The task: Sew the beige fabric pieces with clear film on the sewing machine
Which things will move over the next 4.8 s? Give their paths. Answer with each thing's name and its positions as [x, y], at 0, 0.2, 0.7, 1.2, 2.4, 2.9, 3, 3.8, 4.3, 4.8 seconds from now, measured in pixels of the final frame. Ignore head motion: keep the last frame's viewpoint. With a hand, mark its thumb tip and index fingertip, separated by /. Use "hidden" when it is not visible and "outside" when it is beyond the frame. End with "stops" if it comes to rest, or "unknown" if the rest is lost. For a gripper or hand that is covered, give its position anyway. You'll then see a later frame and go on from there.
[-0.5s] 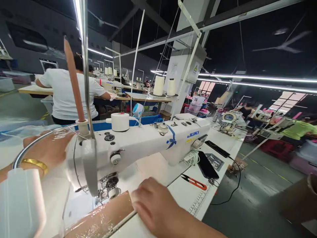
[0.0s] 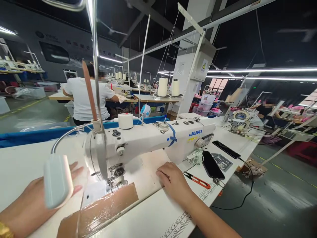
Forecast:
sheer beige fabric piece: [155, 165] [156, 166] [113, 222] [99, 230] outside [111, 217] [100, 228] outside outside outside
right hand: [159, 171]/[157, 177] [161, 171]/[159, 177] outside/[118, 231] [121, 237]/outside outside [128, 211]/[126, 214] outside [126, 237]/outside outside/[94, 232] outside/[99, 221]

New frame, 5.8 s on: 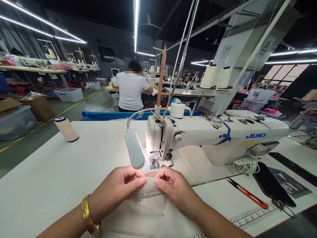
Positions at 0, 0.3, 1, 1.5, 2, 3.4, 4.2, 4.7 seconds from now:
sheer beige fabric piece: [150, 192] [149, 192] [146, 192] [146, 186] [149, 182] [151, 178] [150, 178] [151, 173]
left hand: [149, 178]/[142, 189] [151, 177]/[142, 188] [151, 177]/[143, 175] [144, 161]/[139, 173] [148, 178]/[146, 172] unknown
right hand: [153, 179]/[159, 185] [154, 177]/[159, 185] [159, 190]/[166, 198] [164, 186]/[152, 189] [161, 185]/[151, 184] [159, 185]/[152, 182] [160, 185]/[154, 188] [160, 181]/[151, 180]

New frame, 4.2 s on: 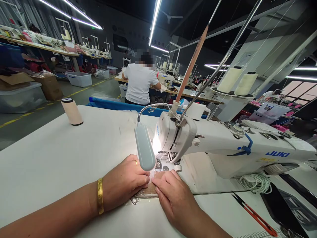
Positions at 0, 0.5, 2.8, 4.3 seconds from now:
sheer beige fabric piece: hidden hidden [200, 169] [164, 193]
left hand: [148, 177]/[149, 187] [148, 173]/[149, 180] unknown
right hand: [160, 186]/[153, 188] [160, 182]/[152, 179] [196, 183]/[190, 186] [173, 225]/[172, 193]

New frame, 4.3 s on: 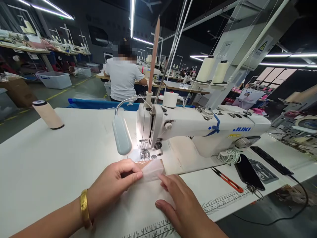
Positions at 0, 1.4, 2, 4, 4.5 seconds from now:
sheer beige fabric piece: [151, 178] [140, 178] [143, 177] [136, 176] [138, 171]
left hand: [143, 173]/[138, 185] [141, 166]/[134, 174] [139, 163]/[131, 173] unknown
right hand: [161, 203]/[157, 177] [142, 167]/[147, 177] [143, 165]/[147, 172] [150, 177]/[140, 180] [150, 174]/[140, 173]

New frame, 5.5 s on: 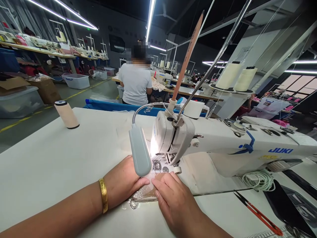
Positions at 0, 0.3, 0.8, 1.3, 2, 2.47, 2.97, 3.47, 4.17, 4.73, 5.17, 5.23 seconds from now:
sheer beige fabric piece: [148, 184] [151, 181] [152, 180] [151, 178] [153, 170] [146, 163] hidden hidden hidden hidden hidden hidden
sheer beige fabric piece: hidden hidden hidden hidden hidden hidden [196, 161] [202, 168] [172, 203] [154, 227] stops
left hand: [150, 177]/[149, 173] [149, 178]/[150, 185] [147, 179]/[150, 188] [149, 179]/[150, 190] [151, 167]/[149, 175] [147, 167]/[149, 166] unknown
right hand: [161, 189]/[152, 189] [160, 189]/[152, 186] [162, 186]/[152, 182] [161, 188]/[151, 186] [166, 178]/[158, 171] [166, 186]/[158, 178] [205, 177]/[201, 174] [200, 181]/[198, 189] [170, 204]/[164, 203] [178, 229]/[164, 212] [172, 232]/[164, 230] [171, 225]/[161, 221]

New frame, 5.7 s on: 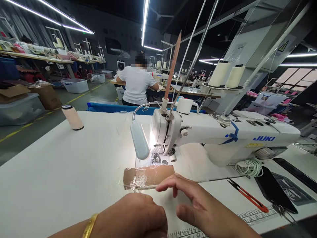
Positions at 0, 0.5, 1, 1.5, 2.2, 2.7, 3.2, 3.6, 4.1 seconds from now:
sheer beige fabric piece: [161, 205] [150, 185] [151, 182] [151, 182] [153, 181] [153, 180] [154, 181] [151, 201] [146, 182]
left hand: [156, 224]/[150, 236] [153, 176]/[146, 180] [153, 173]/[147, 178] [154, 172]/[148, 178] [155, 173]/[148, 181] [154, 170]/[143, 184] [153, 170]/[145, 183] [149, 184]/[140, 196] [151, 170]/[145, 168]
right hand: [171, 213]/[158, 195] [153, 179]/[158, 182] [154, 177]/[158, 179] [154, 174]/[159, 178] [157, 170]/[160, 175] [154, 174]/[157, 173] [159, 169]/[160, 174] [159, 185]/[163, 191] [161, 184]/[163, 187]

